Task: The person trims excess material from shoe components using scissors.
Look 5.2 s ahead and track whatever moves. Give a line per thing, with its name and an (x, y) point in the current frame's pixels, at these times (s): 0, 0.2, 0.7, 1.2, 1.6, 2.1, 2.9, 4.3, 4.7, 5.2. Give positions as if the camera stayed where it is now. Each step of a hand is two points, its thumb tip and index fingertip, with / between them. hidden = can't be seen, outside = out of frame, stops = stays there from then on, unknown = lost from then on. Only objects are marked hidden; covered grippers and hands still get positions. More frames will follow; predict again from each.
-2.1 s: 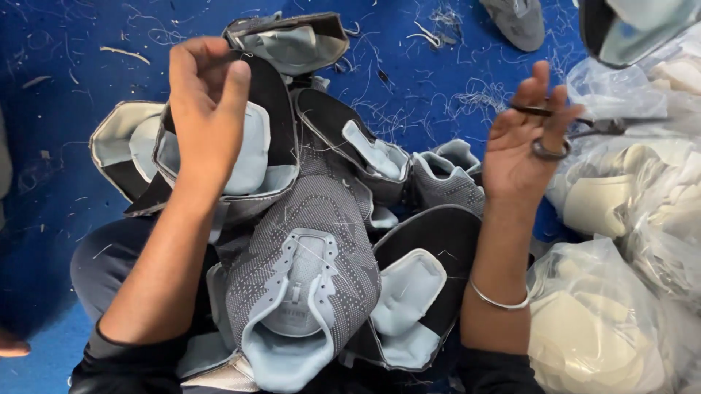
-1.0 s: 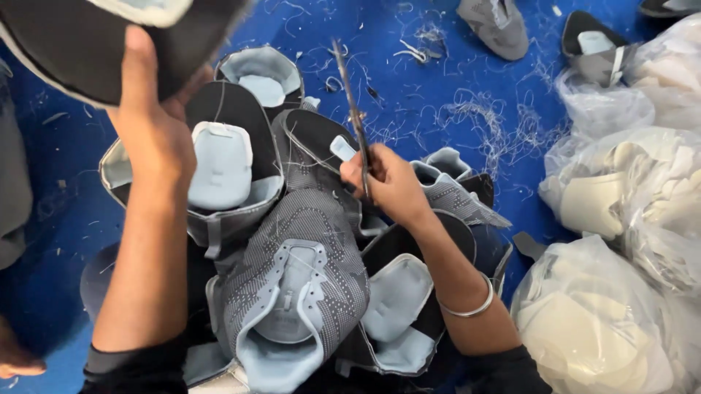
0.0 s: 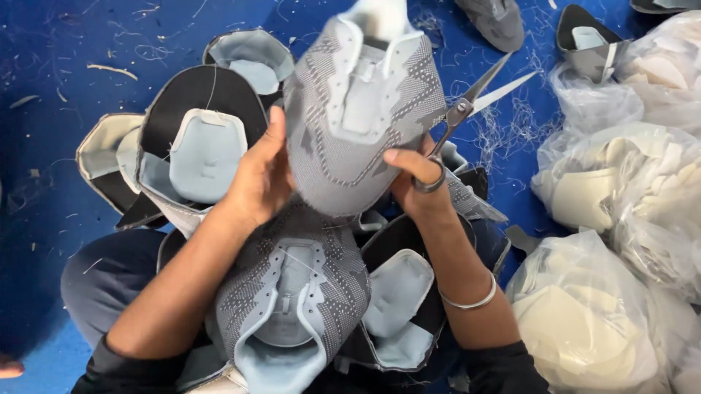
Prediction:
metal scissors: (460, 111) (430, 107) (340, 135) (341, 135) (349, 132) (332, 144) (356, 126) (402, 112) (375, 110) (342, 138)
grey knit shoe upper: (361, 109) (328, 105) (235, 71) (249, 75) (252, 75) (265, 87) (265, 86) (314, 124) (294, 116) (273, 106)
left hand: (278, 115)/(322, 116) (287, 125)/(280, 122) (209, 83)/(215, 67) (231, 90)/(232, 72) (227, 87)/(227, 69) (244, 93)/(245, 74) (240, 93)/(241, 72) (268, 121)/(279, 100) (244, 100)/(261, 89) (217, 88)/(231, 71)
right hand: (394, 157)/(389, 109) (369, 152)/(368, 136) (336, 171)/(372, 163) (349, 155)/(382, 161) (342, 168)/(383, 168) (331, 174)/(373, 168) (344, 163)/(380, 169) (365, 152)/(358, 136) (358, 152)/(362, 157) (354, 170)/(369, 166)

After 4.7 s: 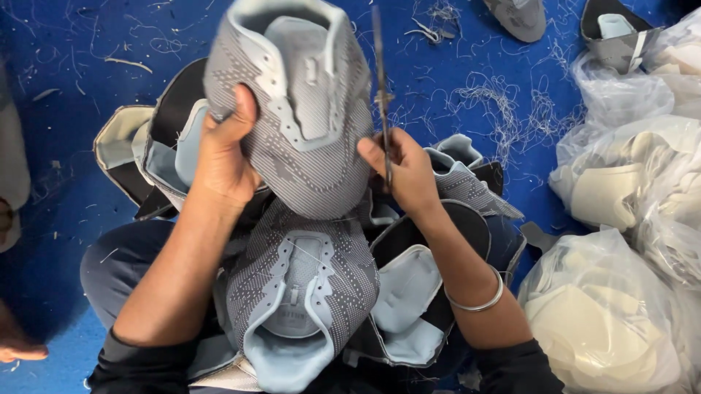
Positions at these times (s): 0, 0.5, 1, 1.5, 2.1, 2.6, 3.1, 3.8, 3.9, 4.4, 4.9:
metal scissors: (383, 101) (349, 130) (349, 126) (349, 130) (351, 122) (356, 123) (442, 109) (389, 109) (363, 126) (348, 128) (349, 128)
grey knit shoe upper: (298, 107) (276, 97) (283, 99) (272, 94) (274, 92) (280, 101) (350, 90) (294, 81) (266, 73) (246, 69) (248, 70)
left hand: (246, 92)/(265, 80) (218, 79)/(234, 62) (227, 82)/(242, 65) (218, 82)/(231, 63) (243, 95)/(247, 77) (234, 87)/(243, 71) (371, 197)/(372, 130) (274, 95)/(285, 83) (246, 83)/(257, 69) (235, 82)/(243, 67) (240, 82)/(239, 67)
right hand: (365, 145)/(370, 150) (361, 164)/(377, 159) (379, 164)/(380, 158) (359, 165)/(372, 166) (351, 160)/(367, 164) (347, 157)/(371, 170) (400, 179)/(381, 130) (366, 151)/(388, 157) (355, 161)/(387, 160) (365, 155)/(389, 155) (368, 156)/(390, 154)

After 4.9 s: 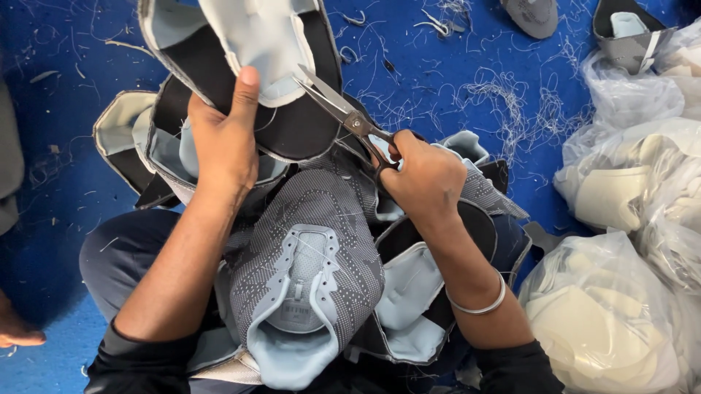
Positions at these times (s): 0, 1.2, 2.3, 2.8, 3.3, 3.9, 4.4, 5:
metal scissors: (357, 124) (352, 129) (378, 107) (377, 109) (453, 91) (462, 98) (452, 97) (431, 97)
grey knit shoe upper: (257, 60) (277, 66) (283, 76) (282, 76) (320, 84) (336, 123) (336, 130) (324, 142)
left hand: (250, 72)/(249, 56) (284, 97)/(271, 64) (284, 112)/(278, 74) (285, 112)/(281, 78) (305, 131)/(302, 96) (309, 112)/(267, 54) (297, 108)/(278, 84) (326, 121)/(323, 92)
right hand: (376, 152)/(398, 151) (369, 147)/(400, 161) (367, 143)/(403, 157) (364, 151)/(402, 157) (404, 128)/(409, 122) (381, 145)/(402, 136) (381, 143)/(399, 132) (368, 148)/(389, 136)

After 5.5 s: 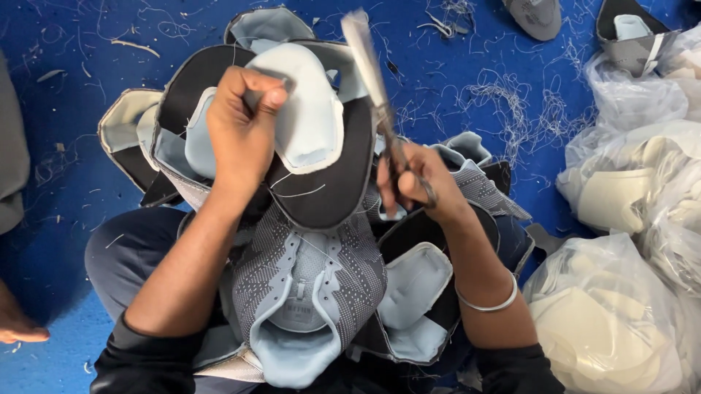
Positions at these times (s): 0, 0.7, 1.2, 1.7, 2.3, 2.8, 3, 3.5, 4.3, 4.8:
metal scissors: (386, 118) (351, 152) (349, 154) (344, 159) (348, 149) (347, 148) (392, 120) (425, 114) (502, 110) (496, 102)
grey knit shoe upper: (312, 131) (311, 130) (314, 131) (316, 134) (322, 133) (310, 142) (313, 150) (355, 138) (356, 120) (354, 127)
left hand: (285, 89)/(273, 91) (278, 88)/(266, 89) (275, 88)/(266, 91) (274, 89)/(266, 91) (281, 95)/(279, 91) (297, 104)/(292, 90) (306, 121)/(305, 101) (302, 114)/(292, 103) (275, 87)/(318, 83) (288, 89)/(317, 88)
right hand: (411, 183)/(383, 180) (410, 174)/(390, 209) (402, 179)/(390, 212) (403, 190)/(384, 218) (399, 179)/(387, 210) (386, 192)/(376, 208) (430, 142)/(393, 176) (361, 182)/(370, 137) (411, 133)/(438, 116) (423, 135)/(437, 114)

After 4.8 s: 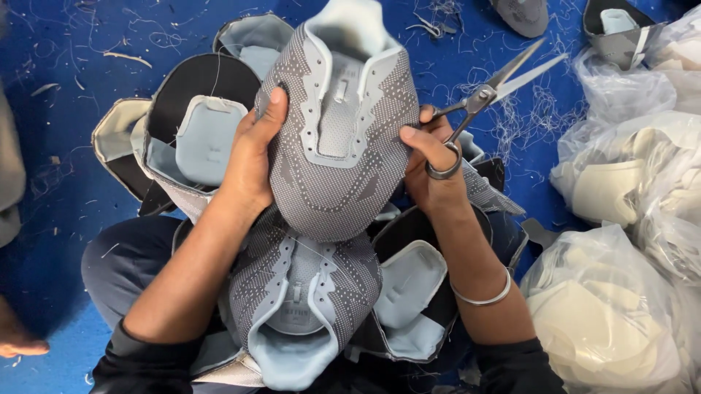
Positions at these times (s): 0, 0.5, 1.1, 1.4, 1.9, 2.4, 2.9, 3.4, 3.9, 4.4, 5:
metal scissors: (480, 98) (449, 90) (601, 127) (444, 85) (356, 145) (560, 112) (463, 140) (355, 144) (352, 145) (369, 111) (481, 106)
grey knit shoe upper: (337, 126) (340, 166) (539, 58) (634, 7) (634, 7) (634, 7) (634, 7) (634, 7) hidden hidden hidden
grey knit shoe upper: hidden hidden (350, 134) (350, 134) (350, 134) (384, 116) (345, 142) (307, 37) (324, 44) (277, 58) (339, 114)
left hand: (273, 92)/(303, 90) (233, 81)/(272, 90) (271, 99)/(278, 100) (280, 104)/(280, 101) (279, 104)/(273, 93) (308, 119)/(295, 100) (296, 139)/(282, 116) (255, 84)/(241, 77) (248, 83)/(236, 69) (239, 89)/(229, 60) (304, 150)/(303, 106)
right hand: (410, 134)/(423, 113) (415, 153)/(408, 137) (594, 92)/(567, 84) (406, 128)/(412, 122) (376, 178)/(391, 153) (450, 127)/(476, 116) (389, 147)/(421, 140) (353, 200)/(388, 173) (348, 183)/(388, 176) (354, 165)/(360, 149) (394, 147)/(404, 107)

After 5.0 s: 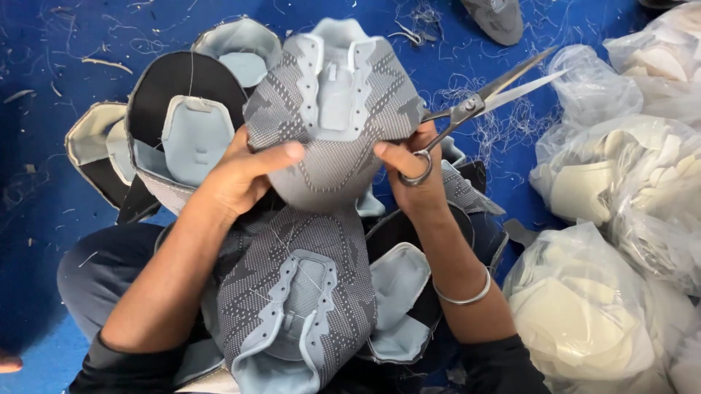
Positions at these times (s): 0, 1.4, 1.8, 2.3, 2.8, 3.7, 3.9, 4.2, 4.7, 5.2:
metal scissors: (469, 108) (333, 135) (347, 123) (394, 98) (447, 112) (378, 91) (358, 113) (339, 121) (343, 117) (345, 121)
grey knit shoe upper: (332, 115) (256, 76) (275, 86) (297, 108) (308, 126) (292, 117) (265, 105) (257, 105) (262, 108) (255, 107)
left hand: (296, 152)/(295, 108) (263, 111)/(244, 77) (267, 119)/(253, 83) (260, 125)/(259, 88) (263, 117)/(267, 96) (264, 106)/(265, 89) (231, 89)/(228, 69) (228, 85)/(226, 64) (238, 89)/(237, 70) (224, 84)/(221, 65)
right hand: (385, 149)/(394, 109) (337, 161)/(372, 158) (345, 162)/(373, 159) (368, 150)/(378, 138) (375, 139)/(394, 131) (358, 136)/(370, 141) (348, 150)/(370, 151) (340, 153)/(369, 153) (347, 146)/(377, 154) (346, 146)/(378, 149)

